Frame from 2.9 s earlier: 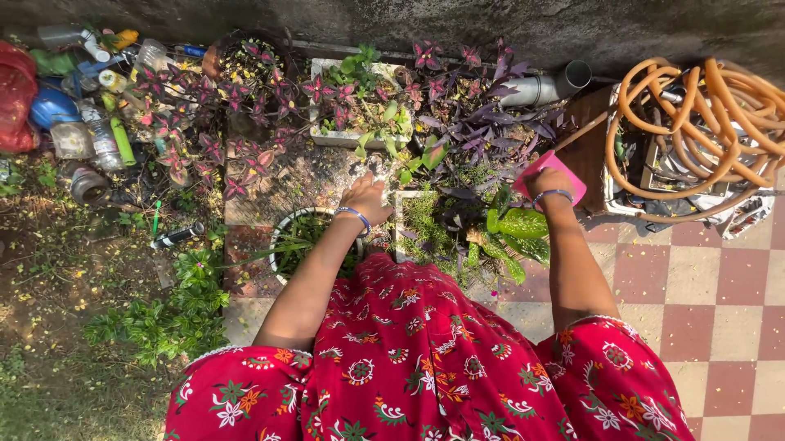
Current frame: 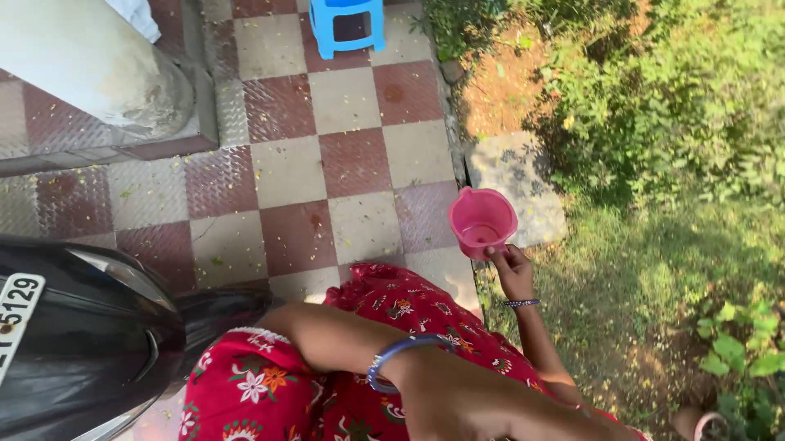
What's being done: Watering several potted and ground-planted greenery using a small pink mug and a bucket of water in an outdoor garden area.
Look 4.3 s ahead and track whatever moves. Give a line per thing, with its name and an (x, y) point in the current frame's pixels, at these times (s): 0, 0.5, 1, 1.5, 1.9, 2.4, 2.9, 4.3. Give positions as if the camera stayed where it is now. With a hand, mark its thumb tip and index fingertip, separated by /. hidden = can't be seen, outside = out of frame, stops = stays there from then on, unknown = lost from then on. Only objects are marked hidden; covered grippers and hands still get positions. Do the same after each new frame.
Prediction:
pink plastic mug: (482, 222) (346, 55) outside outside outside outside outside outside
left hand: outside/(555, 398) (261, 126)/(253, 119) outside outside outside outside outside outside
right hand: (491, 251)/(489, 253) (366, 76)/(369, 79) outside outside outside outside outside outside

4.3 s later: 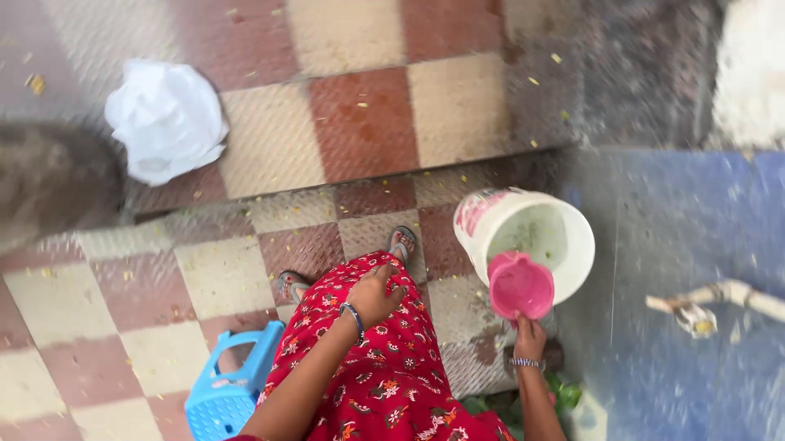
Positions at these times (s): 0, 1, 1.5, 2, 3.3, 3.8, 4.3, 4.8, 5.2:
pink plastic mug: (520, 287) (30, 400) outside outside outside outside outside outside outside
left hand: (402, 290)/(393, 269) (16, 440)/outside outside outside outside outside outside outside outside
right hand: (520, 312)/(514, 316) (68, 382)/(80, 381) outside outside outside outside outside outside outside

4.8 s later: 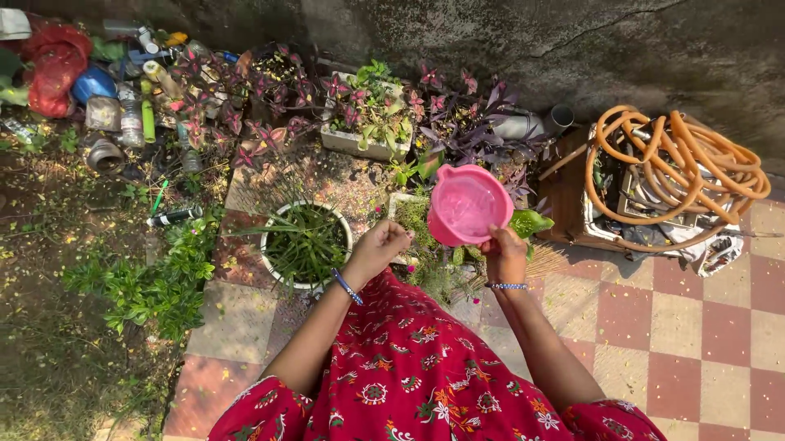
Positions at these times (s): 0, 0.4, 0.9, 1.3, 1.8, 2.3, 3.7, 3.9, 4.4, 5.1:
pink plastic mug: (470, 206) (440, 108) (461, 109) (441, 72) (453, 79) (441, 19) (469, 96) (441, 84) (467, 50) (473, 50)
left hand: (408, 236)/(404, 237) (376, 155)/(370, 155) (365, 129)/(357, 129) (371, 112)/(362, 92) (365, 127)/(356, 107) (364, 129)/(355, 108) (362, 141)/(348, 113) (360, 143)/(347, 115) (370, 139)/(358, 110) (374, 143)/(365, 117)
right hand: (494, 226)/(492, 232) (455, 108)/(455, 118) (477, 110)/(474, 120) (458, 71)/(457, 83) (468, 72)/(467, 85) (460, 16)/(460, 33) (484, 88)/(486, 101) (449, 73)/(457, 86) (487, 54)/(483, 72) (481, 54)/(488, 69)

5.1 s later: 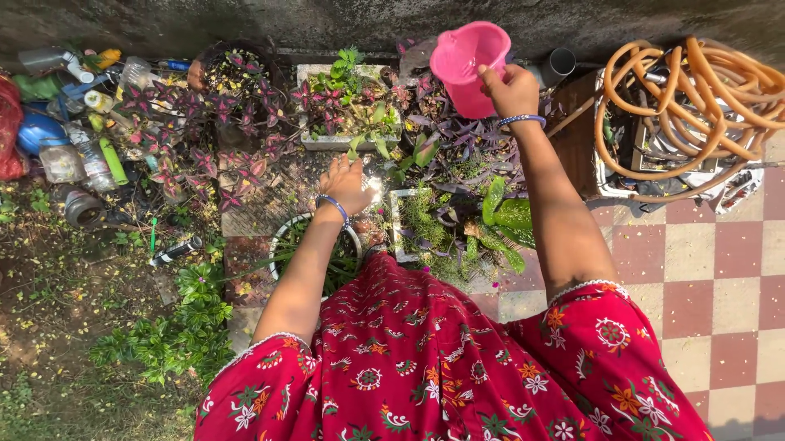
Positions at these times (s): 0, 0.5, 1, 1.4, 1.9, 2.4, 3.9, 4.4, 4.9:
pink plastic mug: (470, 67) (468, 138) (433, 69) (502, 167) (551, 147) (595, 180) (476, 115) (479, 224) (412, 322)
left hand: (374, 191)/(357, 159) (372, 189)/(354, 155) (370, 190)/(352, 155) (390, 192)/(375, 155) (420, 201)/(412, 164) (423, 203)/(417, 166) (361, 234)/(340, 203) (375, 320)/(347, 299) (407, 420)/(376, 406)
right hand: (481, 73)/(490, 85) (473, 138)/(486, 142) (445, 90)/(457, 95) (519, 186)/(517, 188) (553, 138)/(571, 145) (605, 190)/(599, 198) (437, 136)/(457, 128) (502, 218)/(498, 222) (432, 317)/(430, 315)

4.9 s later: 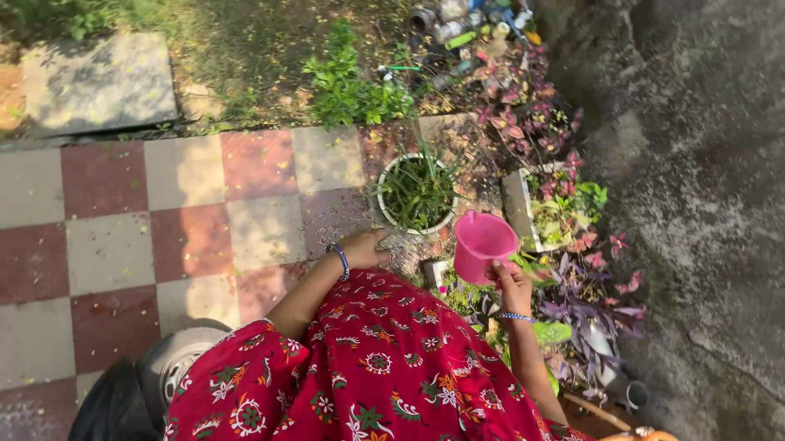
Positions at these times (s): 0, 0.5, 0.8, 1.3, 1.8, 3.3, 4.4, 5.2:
pink plastic mug: (485, 247) (278, 203) (104, 214) outside outside outside outside outside
left hand: (389, 258)/(387, 231) (216, 264)/(200, 246) (97, 287)/(80, 276) outside outside outside outside outside
right hand: (497, 263)/(492, 264) (296, 208)/(302, 212) (139, 211)/(145, 212) outside outside outside outside outside

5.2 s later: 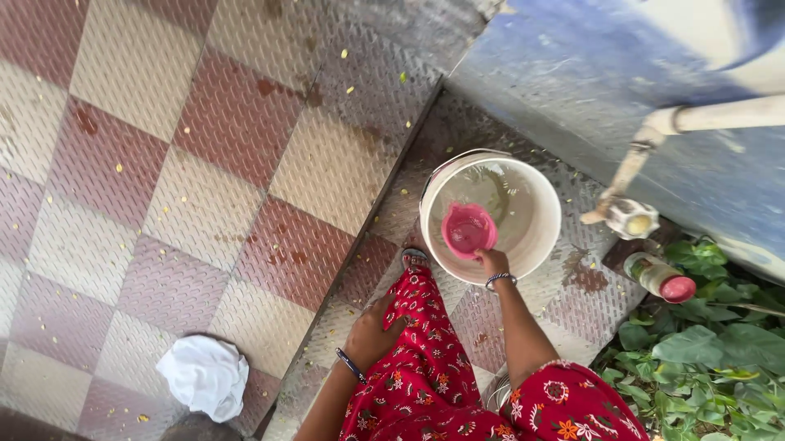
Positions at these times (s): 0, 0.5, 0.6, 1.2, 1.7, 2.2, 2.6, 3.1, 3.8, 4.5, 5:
pink plastic mug: (469, 232) (508, 261) (515, 281) outside outside outside outside outside outside outside outside
left hand: (405, 320)/(392, 295) (450, 346)/(443, 306) (470, 346)/(467, 307) outside outside outside outside outside outside outside outside
right hand: (476, 249)/(474, 256) (516, 294)/(508, 296) (527, 318)/(517, 316) outside outside outside outside outside outside outside outside

